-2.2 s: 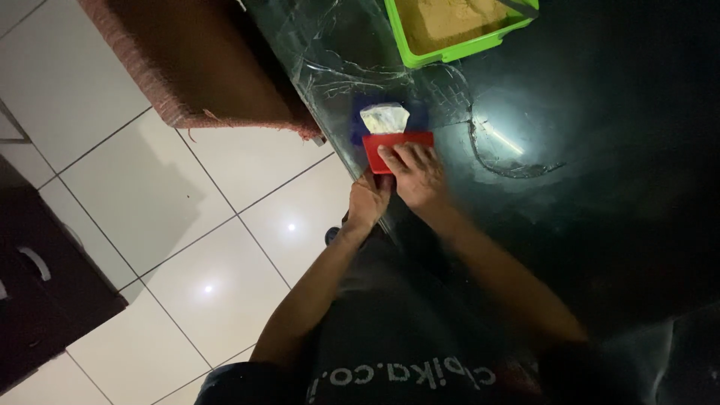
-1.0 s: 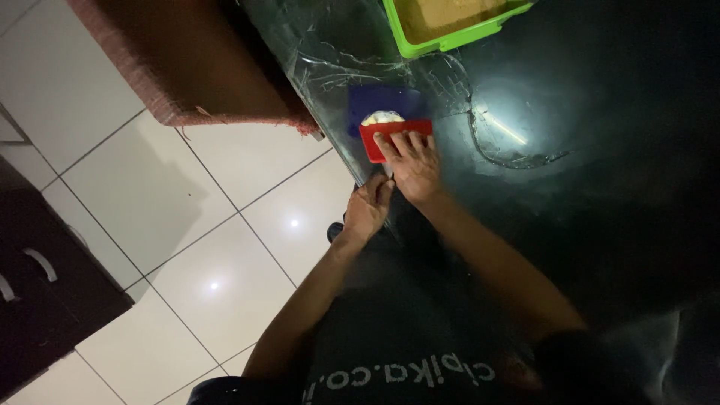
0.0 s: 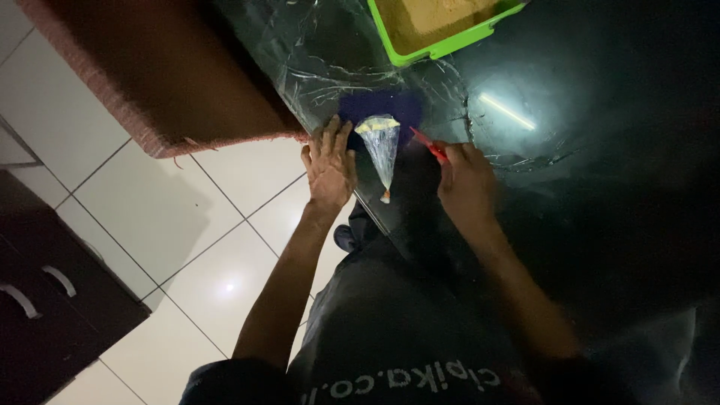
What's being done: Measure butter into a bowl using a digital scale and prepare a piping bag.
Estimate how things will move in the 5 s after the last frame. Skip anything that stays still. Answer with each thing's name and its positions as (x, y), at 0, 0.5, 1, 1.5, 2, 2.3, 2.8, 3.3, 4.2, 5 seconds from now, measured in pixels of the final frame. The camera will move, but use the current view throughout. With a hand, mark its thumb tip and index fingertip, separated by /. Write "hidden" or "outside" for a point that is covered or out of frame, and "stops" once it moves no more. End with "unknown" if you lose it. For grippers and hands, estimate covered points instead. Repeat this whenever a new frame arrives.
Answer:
red plastic dough scraper: (431, 146) (420, 163) (423, 164) (423, 164) (398, 151) (392, 147) (391, 139) (385, 134) (398, 138) (402, 127)
small clear piping bag with orange-tied end: (380, 146) (380, 146) (380, 146) (380, 146) (379, 136) (376, 132) (380, 126) (383, 147) (398, 165) (394, 160)
left hand: (349, 154)/(346, 121) (382, 148)/(394, 123) (358, 126)/(362, 95) (337, 139)/(336, 108) (384, 174)/(375, 171) (388, 175)/(377, 175) (389, 178)/(376, 170) (381, 175)/(372, 173) (372, 171)/(380, 149) (374, 174)/(379, 160)
right hand: (446, 164)/(443, 146) (437, 178)/(428, 159) (440, 181)/(433, 161) (442, 182)/(434, 159) (401, 172)/(385, 153) (392, 175)/(379, 147) (386, 161)/(377, 136) (389, 158)/(395, 128) (414, 147)/(414, 133) (412, 132)/(424, 115)

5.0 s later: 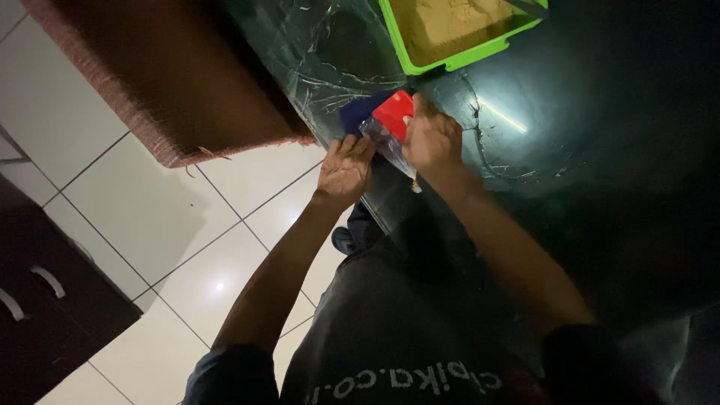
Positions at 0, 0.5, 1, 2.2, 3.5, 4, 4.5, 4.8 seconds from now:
red plastic dough scraper: (396, 115) (413, 117) (385, 144) (386, 142) (394, 138) (397, 137) (402, 123) (400, 143)
small clear piping bag with orange-tied end: (389, 146) (391, 142) (392, 127) (384, 128) (379, 163) stops
left hand: (368, 163)/(373, 150) (370, 166)/(371, 145) (365, 139)/(357, 128) (359, 150)/(356, 135) (371, 163)/(377, 175) (369, 170)/(375, 183) stops
right hand: (406, 120)/(418, 103) (422, 121)/(432, 113) (394, 161)/(384, 141) (394, 157)/(380, 137) (397, 154)/(379, 134) (402, 163)/(383, 133) (420, 134)/(406, 116) (409, 177)/(397, 138)

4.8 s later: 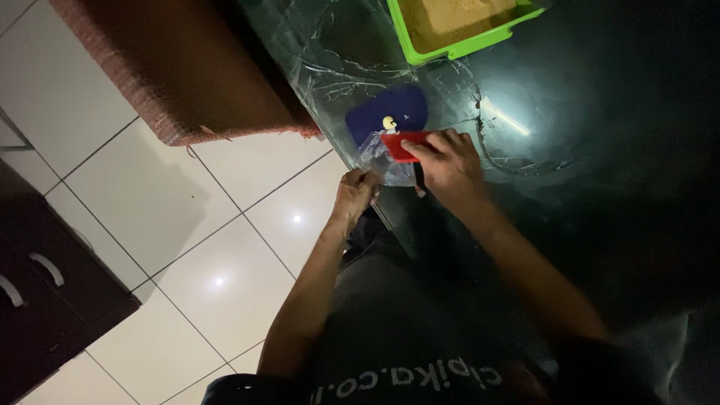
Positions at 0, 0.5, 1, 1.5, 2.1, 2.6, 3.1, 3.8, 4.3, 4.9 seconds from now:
red plastic dough scraper: (409, 146) (415, 138) (407, 128) (420, 134) (416, 137) (410, 152) (410, 147) (402, 143) (413, 127) (406, 138)
small clear piping bag with orange-tied end: (389, 165) (395, 173) (395, 185) (403, 186) stops
left hand: (376, 176)/(379, 185) (378, 183)/(380, 193) (386, 181)/(370, 172) (394, 131)/(390, 134) (386, 137)/(383, 137) (383, 142)/(376, 146) (383, 146)/(376, 143) (387, 144)/(378, 144) (387, 142)/(379, 148) (390, 144)/(380, 149)
right hand: (415, 181)/(406, 142) (417, 156)/(399, 133) (423, 136)/(415, 124) (426, 142)/(421, 126) (430, 149)/(432, 144) (416, 178)/(412, 149) (416, 172)/(410, 143) (418, 157)/(416, 142) (425, 142)/(428, 139) (427, 152)/(420, 138)

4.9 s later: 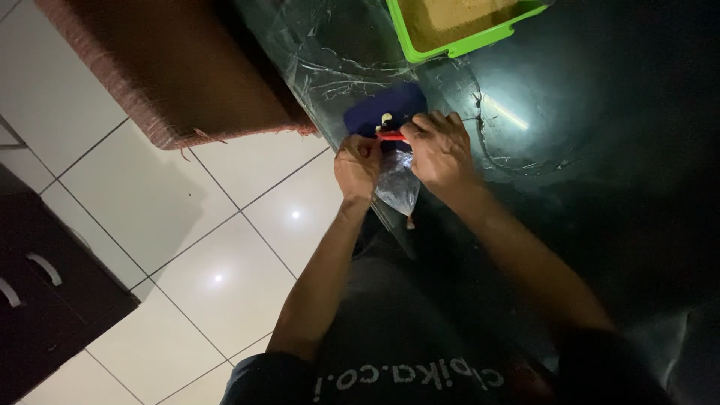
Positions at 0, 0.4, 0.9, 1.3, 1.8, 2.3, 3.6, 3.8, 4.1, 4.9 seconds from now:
red plastic dough scraper: (394, 137) (409, 131) (417, 152) (419, 161) (421, 162) (489, 186) hidden hidden hidden hidden
small clear piping bag with orange-tied end: (396, 183) (396, 183) (394, 195) (355, 199) (340, 215) (340, 300) outside outside outside outside
left hand: (379, 141)/(369, 147) (366, 150)/(363, 153) (376, 185)/(366, 179) (340, 200)/(335, 193) (332, 211)/(330, 209) (329, 282)/(324, 278) outside outside outside outside
right hand: (416, 150)/(408, 136) (431, 142)/(427, 129) (430, 167)/(413, 148) (436, 185)/(410, 160) (426, 198)/(410, 174) (361, 268)/(348, 251) outside outside outside outside

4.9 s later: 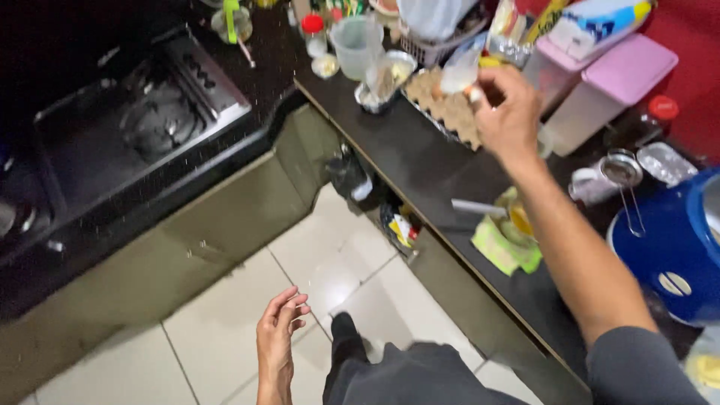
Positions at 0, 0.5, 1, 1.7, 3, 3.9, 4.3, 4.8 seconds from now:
clear piping bag smeared with butter: hidden hidden hidden hidden (672, 350) (708, 392) outside outside
left hand: (290, 301)/(295, 290) (247, 220)/(253, 215) (251, 135)/(258, 134) (368, 150)/(369, 156) (570, 335)/(576, 341) (619, 356)/(621, 361) outside outside
right hand: (469, 87)/(477, 79) outside outside (535, 228)/(556, 212) (694, 402)/(696, 397) outside outside outside

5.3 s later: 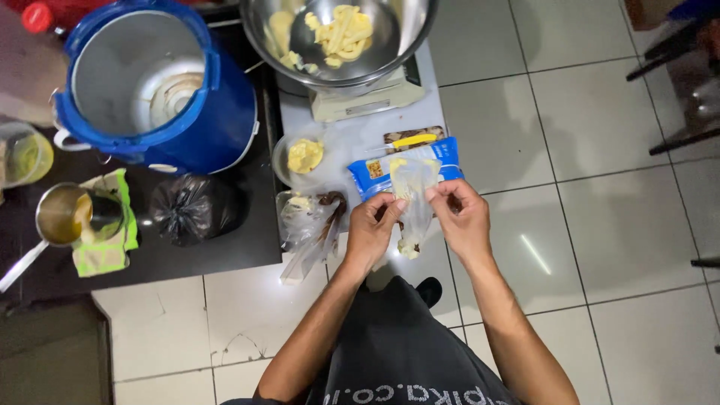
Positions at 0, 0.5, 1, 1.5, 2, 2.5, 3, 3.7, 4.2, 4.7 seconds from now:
clear piping bag smeared with butter: (413, 200) (493, 191) (644, 188) outside outside outside outside outside outside outside
left hand: (405, 203)/(404, 205) (465, 186)/(468, 192) (570, 166)/(577, 180) (700, 112)/outside outside outside outside outside outside outside
right hand: (428, 196)/(435, 194) (531, 194)/(530, 192) (675, 194)/(682, 193) outside outside outside outside outside outside outside

